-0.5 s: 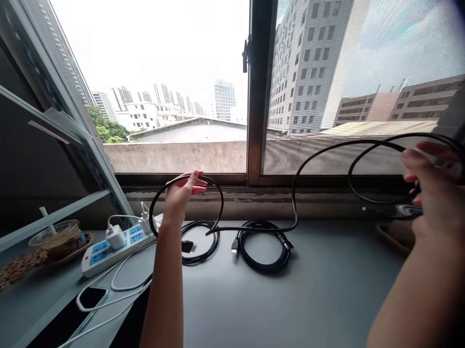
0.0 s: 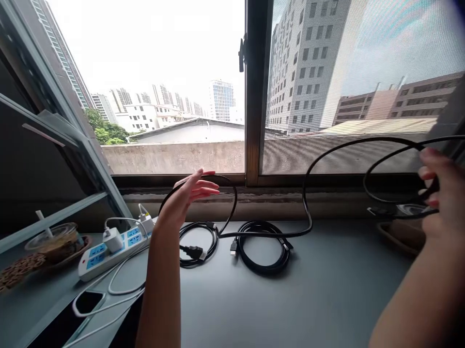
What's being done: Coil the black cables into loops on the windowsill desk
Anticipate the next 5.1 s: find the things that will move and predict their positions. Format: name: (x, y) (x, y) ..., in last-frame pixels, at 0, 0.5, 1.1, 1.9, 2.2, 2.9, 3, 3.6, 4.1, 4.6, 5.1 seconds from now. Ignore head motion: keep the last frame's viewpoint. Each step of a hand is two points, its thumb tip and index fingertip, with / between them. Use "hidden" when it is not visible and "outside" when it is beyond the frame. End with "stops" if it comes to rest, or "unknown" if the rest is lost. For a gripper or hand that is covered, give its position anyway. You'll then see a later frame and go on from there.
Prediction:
black HDMI cable: (305, 198) (289, 195) (241, 191) (256, 215) (294, 209) (271, 203) (277, 202) (253, 193) (252, 191) (251, 196) (253, 208)
left hand: (205, 172)/(217, 178) (210, 182)/(200, 196) (209, 174)/(196, 193) (250, 186)/(260, 212) (263, 209)/(256, 166) (255, 185)/(236, 215) (262, 190)/(241, 215) (246, 181)/(224, 198) (229, 170)/(214, 202) (236, 172)/(219, 200) (250, 176)/(225, 198)

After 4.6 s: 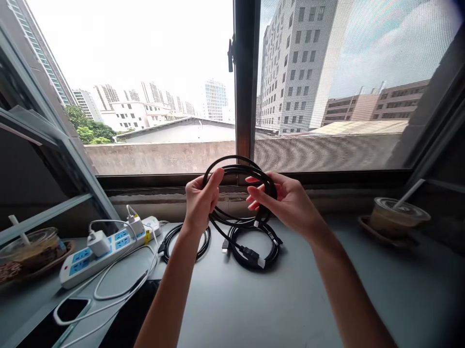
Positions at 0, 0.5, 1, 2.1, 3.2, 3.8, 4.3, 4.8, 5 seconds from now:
black HDMI cable: (239, 193) (243, 205) (237, 214) (249, 231) (258, 240) stops
left hand: (224, 171)/(208, 199) (238, 174)/(214, 196) (241, 182)/(220, 201) (229, 193)/(237, 200) (237, 237)/(240, 226) (239, 234)/(245, 217) (242, 231)/(243, 219) (219, 232)/(220, 230) (215, 236)/(210, 232)
right hand: (250, 190)/(248, 181) (253, 182)/(248, 172) (246, 185)/(244, 185) (262, 189)/(253, 181) (257, 223)/(255, 216) (253, 220)/(252, 215) (256, 216)/(256, 213) (274, 223)/(278, 223) (274, 225)/(278, 226)

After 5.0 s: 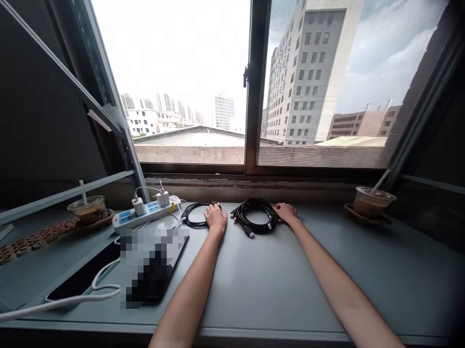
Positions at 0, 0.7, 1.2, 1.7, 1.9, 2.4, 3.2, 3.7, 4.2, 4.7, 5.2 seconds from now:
black HDMI cable: (200, 215) (200, 215) (200, 215) (200, 215) (200, 215) (200, 215) (200, 215) (200, 215) (200, 215) (205, 218) (210, 187)
left hand: (225, 210)/(221, 207) (225, 213)/(220, 209) (226, 213)/(221, 209) (224, 210)/(220, 208) (224, 209)/(221, 208) (226, 210)/(222, 211) (227, 214)/(222, 210) (226, 213)/(221, 209) (225, 213)/(221, 212) (225, 222)/(217, 224) (219, 159)/(223, 167)
right hand: (273, 207)/(277, 209) (273, 208)/(278, 212) (273, 208)/(278, 212) (273, 207)/(278, 210) (275, 206)/(278, 209) (277, 202)/(279, 205) (272, 208)/(277, 213) (272, 208)/(276, 214) (285, 201)/(284, 204) (288, 202)/(285, 205) (267, 161)/(271, 172)

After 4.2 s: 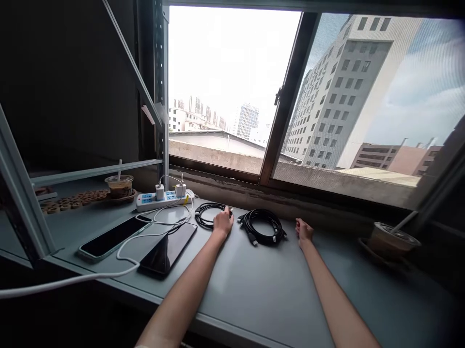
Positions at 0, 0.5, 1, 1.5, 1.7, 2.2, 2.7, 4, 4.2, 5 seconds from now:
black HDMI cable: (211, 216) (214, 214) (226, 187) (233, 179) (237, 176) (250, 171) (261, 184) (265, 184) (264, 180) (253, 188)
left hand: (233, 215)/(229, 213) (232, 223)/(224, 223) (240, 163)/(242, 172) unknown
right hand: (294, 217)/(293, 221) (298, 219)/(294, 222) (284, 174)/(286, 185) (248, 159)/(245, 171) (247, 161)/(241, 164) (304, 143)/(286, 142) (331, 151)/(331, 133) (315, 156)/(310, 160) (305, 149)/(296, 152) (267, 153)/(259, 161)

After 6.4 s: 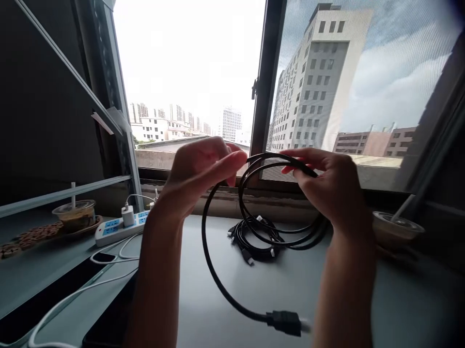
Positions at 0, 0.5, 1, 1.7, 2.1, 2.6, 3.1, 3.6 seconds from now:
black HDMI cable: (276, 203) (264, 175) (237, 169) (281, 169) (264, 154) (279, 145) (265, 168) (286, 173)
left hand: (246, 159)/(230, 178) (250, 159)/(246, 171) (224, 146)/(211, 164) unknown
right hand: (292, 169)/(279, 154) (295, 154)/(282, 136) (255, 159)/(255, 173) (269, 149)/(287, 172) (289, 138)/(298, 167) (306, 132)/(320, 117) (278, 151)/(292, 124) (299, 146)/(310, 134)

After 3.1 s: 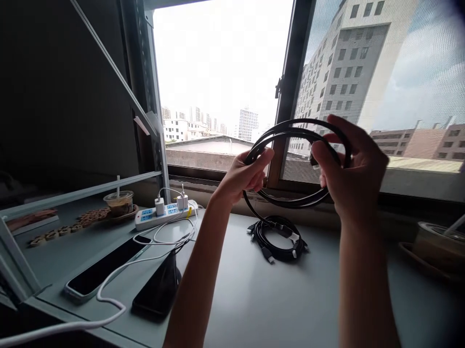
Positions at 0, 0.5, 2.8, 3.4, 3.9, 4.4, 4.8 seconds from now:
black HDMI cable: (296, 164) (318, 170) (272, 173) (279, 180) (278, 162) (259, 168) (267, 168)
left hand: (277, 148)/(260, 171) (276, 141)/(282, 172) (276, 147)/(267, 157) (283, 150)/(269, 162) (257, 132)/(257, 159) (265, 140)/(256, 164) (257, 140)/(252, 163)
right hand: (311, 147)/(328, 120) (334, 142)/(347, 130) (281, 158)/(287, 173) (293, 153)/(285, 168) (293, 151)/(295, 145) (270, 183)/(276, 162) (279, 180)/(284, 157)

